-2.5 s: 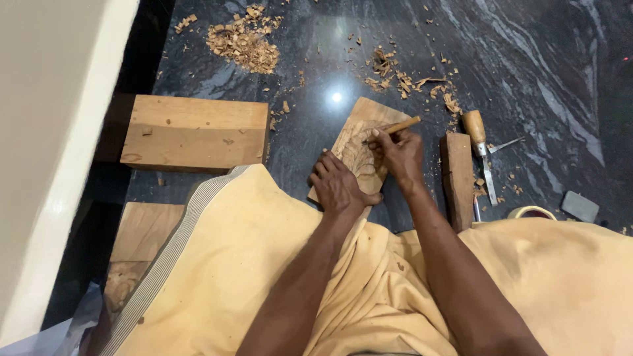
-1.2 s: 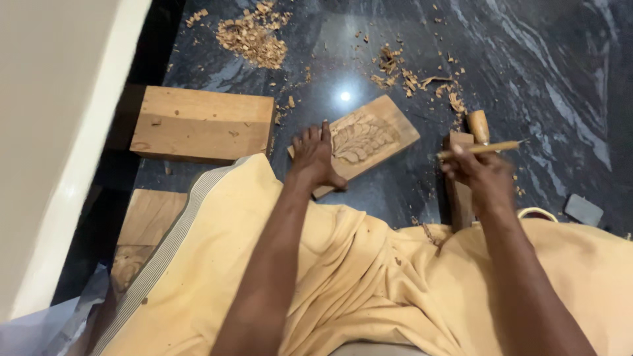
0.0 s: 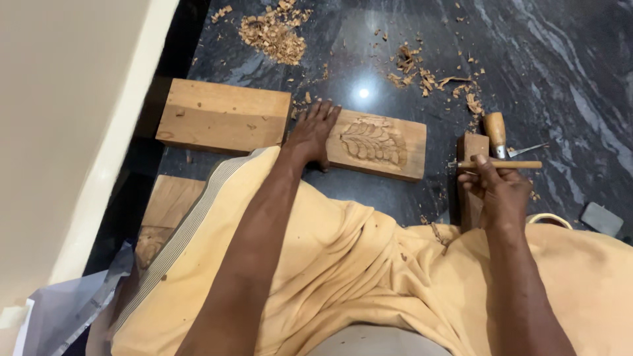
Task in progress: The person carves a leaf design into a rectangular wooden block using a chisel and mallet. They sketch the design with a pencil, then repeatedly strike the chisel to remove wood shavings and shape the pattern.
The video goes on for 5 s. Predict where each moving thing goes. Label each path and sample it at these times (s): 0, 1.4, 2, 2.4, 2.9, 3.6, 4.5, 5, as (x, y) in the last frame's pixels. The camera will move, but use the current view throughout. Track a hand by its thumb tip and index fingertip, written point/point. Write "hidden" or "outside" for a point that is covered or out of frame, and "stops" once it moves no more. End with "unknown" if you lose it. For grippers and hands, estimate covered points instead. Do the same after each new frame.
wooden block with carved leaf: (364, 143) (375, 138) (367, 138) (369, 121) (360, 118) (404, 144) (361, 164) (361, 162)
thin wooden-handled carving chisel: (496, 164) (526, 158) (486, 160) (444, 170) (445, 163) (501, 149) (481, 154) (431, 179)
left hand: (323, 171)/(336, 107) (442, 199)/(447, 170) (341, 163)/(321, 115) (376, 158)/(345, 104) (388, 169)/(368, 141) (392, 172)/(416, 117) (335, 193)/(336, 126) (311, 112)/(305, 100)
right hand: (480, 160)/(474, 162) (513, 152)/(498, 156) (468, 159)/(461, 167) (432, 169)/(426, 179) (432, 163)/(435, 169) (483, 145)/(479, 147) (473, 149)/(463, 155) (427, 187)/(438, 183)

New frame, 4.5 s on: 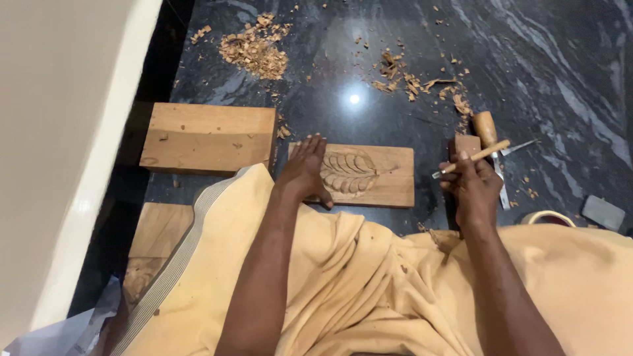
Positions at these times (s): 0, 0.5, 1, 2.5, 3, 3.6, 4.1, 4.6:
wooden block with carved leaf: (351, 175) (351, 174) (351, 174) (334, 159) (335, 158) (344, 160) (337, 150) (337, 137)
thin wooden-handled carving chisel: (472, 159) (425, 187) hidden (415, 185) stops
purple and white pencil: (488, 214) (488, 214) (488, 214) (488, 214) (488, 214) (488, 214) (488, 214) (470, 188)
left hand: (327, 206)/(323, 138) (296, 126)/(290, 114) (297, 124)/(295, 117) (324, 196)/(333, 126) (335, 194)/(327, 128) (341, 197)/(354, 128) (342, 170)/(327, 130) (386, 137)/(329, 115)
right hand: (463, 153)/(453, 160) (420, 194)/(431, 188) (419, 189)/(429, 181) (498, 156)/(513, 156) (456, 161)/(464, 154) (480, 165)/(493, 157) (601, 163)/(604, 159) (484, 202)/(496, 203)

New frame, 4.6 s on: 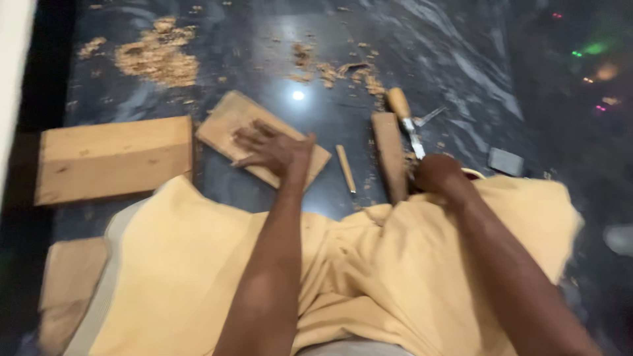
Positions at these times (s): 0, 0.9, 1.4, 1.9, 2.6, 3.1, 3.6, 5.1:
wooden block with carved leaf: (263, 141) (262, 130) (265, 130) stops
purple and white pencil: (394, 171) (340, 120) (297, 138) (292, 142) (292, 143) (296, 145) (291, 143) (305, 135)
left hand: (314, 134)/(252, 120) (266, 202)/(234, 133) stops
right hand: (415, 182)/(425, 180) (337, 132)/(326, 116) (284, 141)/(283, 141) (280, 150)/(277, 148) (279, 150)/(278, 149) (285, 155)/(282, 153) (278, 151)/(277, 149) (292, 142)/(290, 139)

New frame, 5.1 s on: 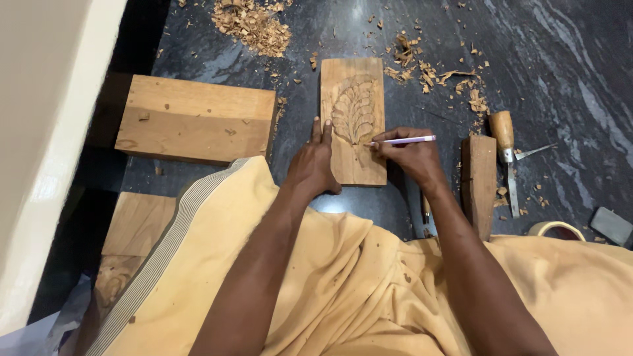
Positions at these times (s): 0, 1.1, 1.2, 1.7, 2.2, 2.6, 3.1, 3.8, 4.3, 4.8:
purple and white pencil: (401, 140) (398, 150) (399, 151) (402, 157) (400, 151) (399, 145) (401, 143) (402, 151) (404, 151) (405, 143)
right hand: (380, 144)/(377, 140) (378, 160)/(375, 155) (381, 163)/(376, 157) (385, 173)/(378, 168) (380, 160)/(375, 156) (376, 149)/(375, 148) (377, 143)/(375, 142) (382, 169)/(379, 163) (389, 177)/(381, 169) (383, 149)/(380, 148)

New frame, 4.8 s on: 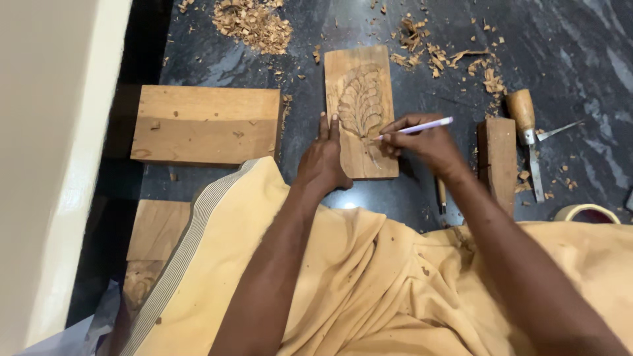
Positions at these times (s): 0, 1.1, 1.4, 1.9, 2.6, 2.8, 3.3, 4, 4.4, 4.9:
purple and white pencil: (412, 130) (399, 146) (400, 156) (392, 166) (398, 159) (400, 154) (398, 147) (398, 144) (399, 155) (391, 167)
right hand: (389, 138)/(386, 137) (377, 150)/(377, 147) (376, 160)/(376, 157) (369, 170)/(370, 167) (377, 158)/(376, 157) (379, 155)/(376, 152) (374, 145)/(372, 146) (376, 142)/(374, 143) (377, 157)/(377, 157) (368, 168)/(369, 167)

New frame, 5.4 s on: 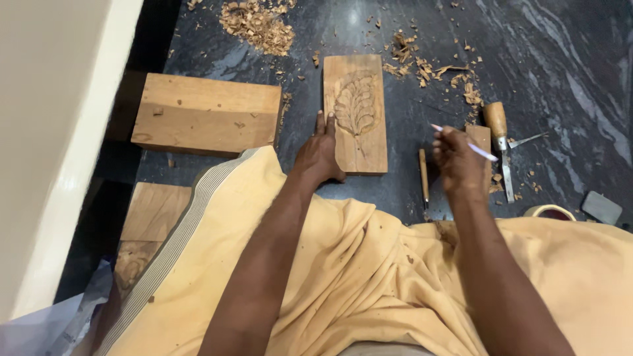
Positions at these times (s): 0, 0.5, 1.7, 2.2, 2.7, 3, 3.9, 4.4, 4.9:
purple and white pencil: (465, 143) (418, 158) (404, 143) (397, 136) (405, 140) (407, 145) (401, 139) (402, 132) (391, 142)
right hand: (448, 131)/(445, 129) (393, 160)/(393, 157) (380, 144)/(382, 142) (378, 138)/(380, 133) (386, 153)/(384, 146) (387, 161)/(384, 152) (383, 150)/(381, 142) (380, 135)/(380, 131) (374, 140)/(373, 137)

